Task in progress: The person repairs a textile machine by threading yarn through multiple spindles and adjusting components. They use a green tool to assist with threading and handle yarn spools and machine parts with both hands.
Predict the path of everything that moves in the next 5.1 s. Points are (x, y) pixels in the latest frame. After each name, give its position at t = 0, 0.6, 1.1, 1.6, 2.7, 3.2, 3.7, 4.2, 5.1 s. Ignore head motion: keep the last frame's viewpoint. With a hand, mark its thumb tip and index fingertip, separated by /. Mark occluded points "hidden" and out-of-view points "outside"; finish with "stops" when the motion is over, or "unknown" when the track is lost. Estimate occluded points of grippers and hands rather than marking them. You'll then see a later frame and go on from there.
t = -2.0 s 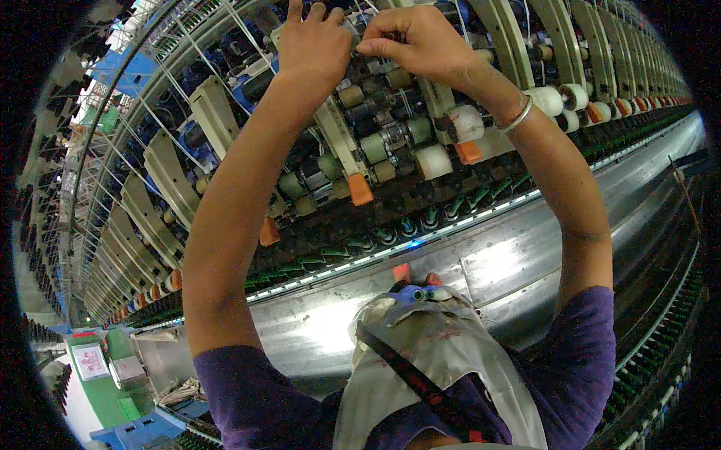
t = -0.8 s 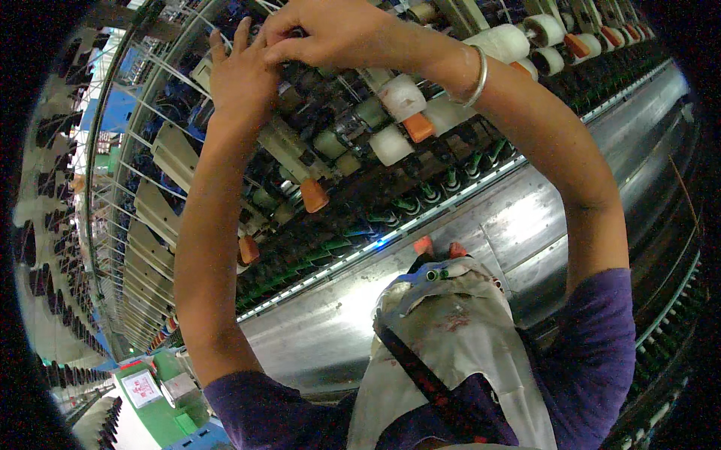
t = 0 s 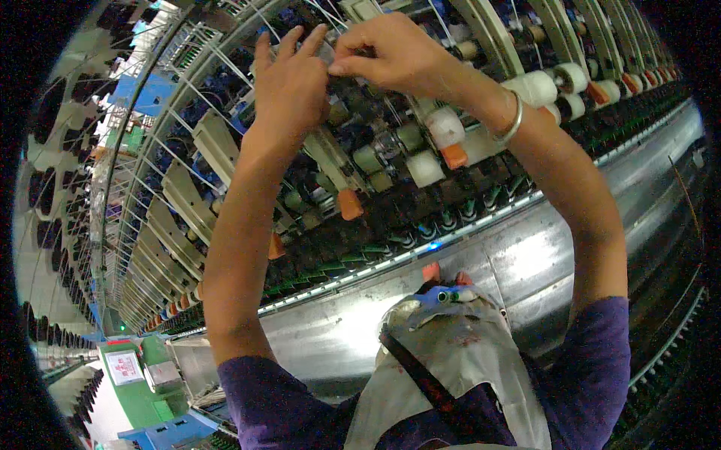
white roving strand: (329, 65) (328, 55) (336, 72) hidden hidden hidden hidden (298, 48) (320, 79)
left hand: (306, 70)/(328, 46) (303, 60)/(307, 49) (319, 76)/(322, 68) (307, 60)/(307, 57) (322, 76)/(320, 71) (320, 74)/(322, 68) (333, 69)/(333, 53) (276, 16)/(282, 19) (286, 29)/(290, 25)
right hand: (333, 69)/(346, 62) (328, 66)/(331, 47) (341, 97)/(345, 85) (396, 236)/(399, 224) (385, 317)/(394, 320) (395, 338)/(395, 326) (288, 17)/(306, 22) (299, 36)/(320, 39) (354, 97)/(330, 90)

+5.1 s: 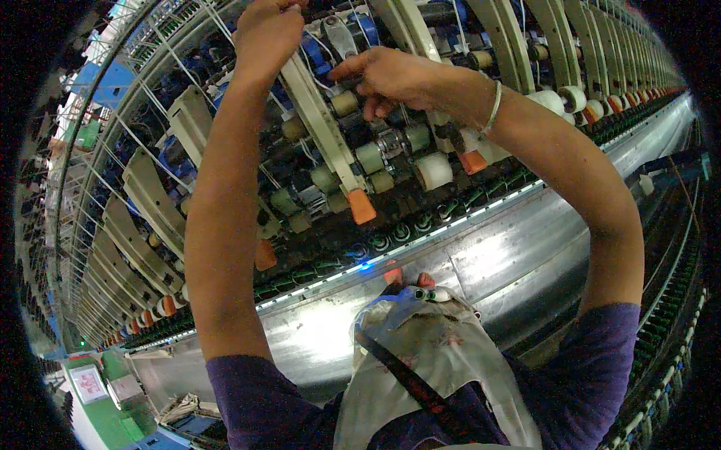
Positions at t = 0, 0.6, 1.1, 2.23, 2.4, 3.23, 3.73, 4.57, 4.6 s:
white roving strand: (313, 67) (318, 54) (326, 57) (313, 38) (313, 38) (313, 38) (313, 38) (310, 46) (310, 46)
left hand: (295, 5)/(297, 4) (294, 8)/(299, 9) (285, 9)/outside (306, 191)/(304, 160) (304, 196)/(302, 159) (316, 220)/(311, 192) (317, 216)/(310, 192) (287, 26)/(289, 22) (286, 25)/(289, 21)
right hand: (359, 90)/(329, 79) (365, 90)/(326, 78) (373, 91)/(332, 83) (363, 85)/(336, 77) (363, 84)/(334, 75) (370, 88)/(327, 73) (369, 76)/(332, 66) (379, 81)/(357, 79) (377, 82)/(355, 79)

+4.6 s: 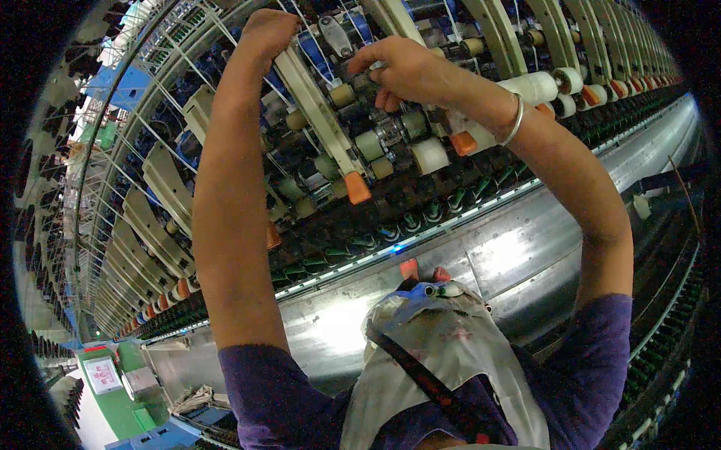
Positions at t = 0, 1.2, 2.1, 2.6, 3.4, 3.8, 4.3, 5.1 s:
left hand: (289, 26)/(293, 23) (288, 25)/(304, 26) (310, 14)/(304, 20) (309, 23)/(299, 23) (309, 20)/(308, 25) (308, 20)/(306, 23) (306, 20)/(305, 19) (286, 13)/(267, 7)
right hand: (373, 74)/(353, 73) (356, 87)/(334, 82) (359, 92)/(333, 80) (365, 81)/(330, 69) (362, 85)/(326, 72) (365, 81)/(336, 65) (364, 83)/(338, 73) (365, 93)/(328, 77)

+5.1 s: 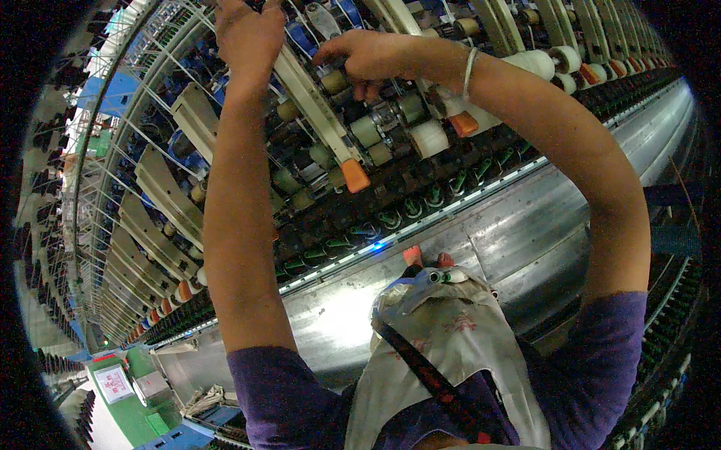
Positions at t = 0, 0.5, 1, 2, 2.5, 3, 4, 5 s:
beige pressure arm with orange handle: (313, 103) (313, 103) (313, 103) (313, 103) (313, 103) (313, 103) (313, 103) (300, 87)
left hand: (271, 3)/outside (249, 10)/(199, 2) (364, 258)/(362, 246) (409, 272)/(414, 259) (407, 264)/(411, 252) (333, 190)/(349, 180) (418, 306)/(421, 308) (379, 165)/(383, 163)
right hand: (357, 79)/(318, 64) (351, 70)/(328, 58) (351, 73)/(334, 76) (356, 67)/(317, 59) (344, 48)/(322, 48) (435, 73)/(409, 67) (437, 221)/(426, 215) (449, 242)/(443, 237)

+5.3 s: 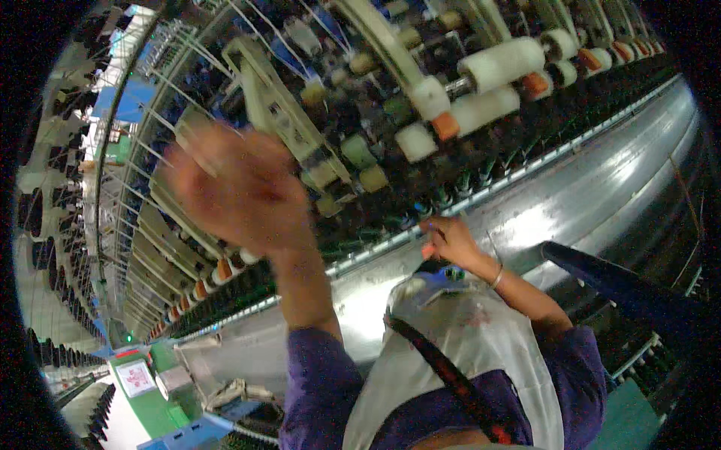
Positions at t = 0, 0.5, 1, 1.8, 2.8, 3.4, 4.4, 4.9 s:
beige pressure arm with orange handle: (274, 118) (253, 117) (263, 118) (287, 111) (312, 150) stops
green bobbin tube with white yarn: hidden hidden hidden hidden (371, 234) (334, 237) (325, 293) (339, 282)
left hand: (224, 148)/(238, 129) (96, 61)/(135, 29) (116, 58)/(152, 34) (383, 155)/(374, 155) (433, 293)/(440, 292) (342, 231)/(331, 222) (307, 295)/(301, 289) (319, 283)/(315, 279)
right hand: (429, 234)/(419, 223) (329, 137)/(317, 103) (333, 165)/(326, 120) (309, 211)/(297, 199) (447, 266)/(444, 261) (430, 286)/(429, 280) (380, 287)/(373, 279) (388, 287)/(384, 278)

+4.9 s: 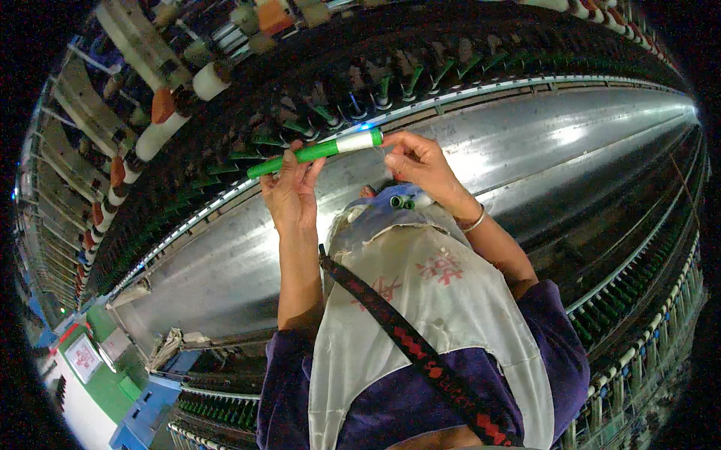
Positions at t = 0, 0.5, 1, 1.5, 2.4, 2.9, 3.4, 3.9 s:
green bobbin tube with white yarn: (318, 152) (364, 153) (428, 111) (422, 174) (377, 164) (375, 169) (369, 183) (242, 246)
left hand: (290, 153)/(280, 152) (334, 153)/(320, 129) (416, 107)/(393, 88) (394, 151)/(384, 149) (362, 144)/(361, 133) (336, 141)/(347, 132) (376, 195)/(369, 177) (223, 243)/(216, 242)
right hand: (389, 156)/(382, 147) (427, 118)/(424, 126) (483, 103)/(479, 104) (536, 84)/(531, 93) (418, 197)/(419, 178) (431, 204)/(425, 182) (464, 68)/(460, 71) (364, 140)/(366, 133)

